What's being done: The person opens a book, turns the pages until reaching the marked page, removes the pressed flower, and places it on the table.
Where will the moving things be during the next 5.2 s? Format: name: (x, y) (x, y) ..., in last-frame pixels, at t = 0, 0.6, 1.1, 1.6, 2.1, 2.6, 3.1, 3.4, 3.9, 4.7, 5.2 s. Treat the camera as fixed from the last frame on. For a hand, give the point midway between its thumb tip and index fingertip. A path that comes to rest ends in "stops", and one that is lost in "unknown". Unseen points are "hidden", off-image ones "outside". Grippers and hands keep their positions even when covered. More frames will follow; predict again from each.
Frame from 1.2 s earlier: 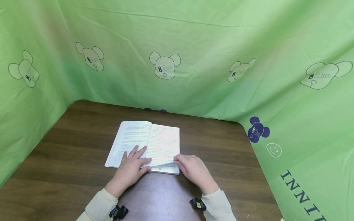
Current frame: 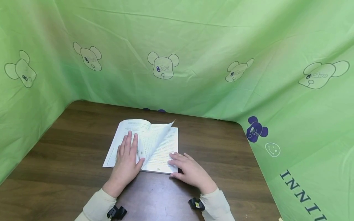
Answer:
left hand: (150, 147) (152, 155) (151, 157) (154, 159) (157, 164) (159, 166) (158, 161) (153, 150) (151, 150) (153, 155) (154, 156)
right hand: (179, 168) (180, 169) (180, 169) (182, 171) (183, 170) (182, 163) (184, 154) (181, 163) (181, 169) stops

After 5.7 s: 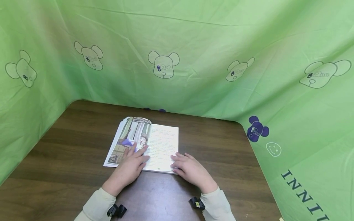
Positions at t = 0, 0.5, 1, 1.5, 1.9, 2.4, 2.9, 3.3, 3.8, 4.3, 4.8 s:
left hand: (157, 160) (161, 166) (161, 166) (161, 164) (156, 153) (151, 146) (150, 148) (149, 149) (149, 153) stops
right hand: (182, 169) (182, 163) (182, 162) (183, 160) (185, 156) (181, 167) stops

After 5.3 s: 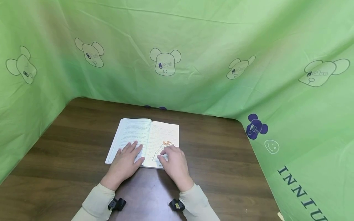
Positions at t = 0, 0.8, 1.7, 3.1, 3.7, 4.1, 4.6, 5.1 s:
pressed orange flower: (165, 145) (167, 145) (159, 139) (159, 136) (170, 130) (181, 128) (192, 130) (196, 133)
right hand: (169, 156) (166, 157) (172, 155) (176, 151) (185, 145) (195, 143) (207, 144) (211, 147)

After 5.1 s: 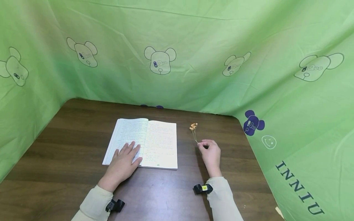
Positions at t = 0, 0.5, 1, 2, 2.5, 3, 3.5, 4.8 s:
right hand: (209, 145) (208, 146) (208, 147) (200, 141) (184, 151) (178, 160) stops

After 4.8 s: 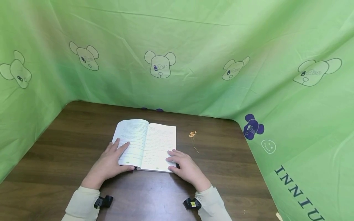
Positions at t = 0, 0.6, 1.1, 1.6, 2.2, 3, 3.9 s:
illustrated paperback book: (143, 145) (145, 145) (147, 144) (147, 144) (147, 143) (157, 146) (160, 147)
left hand: (140, 155) (144, 152) (143, 145) (139, 142) (131, 136) (155, 148) (164, 152)

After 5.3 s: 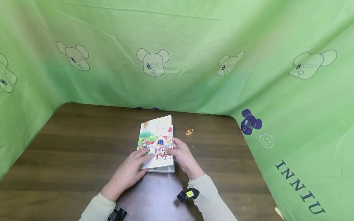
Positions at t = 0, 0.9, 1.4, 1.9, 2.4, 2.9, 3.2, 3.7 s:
right hand: (174, 144) (180, 145) (181, 145) (181, 147) (180, 148) (179, 151) (179, 153) (181, 155)

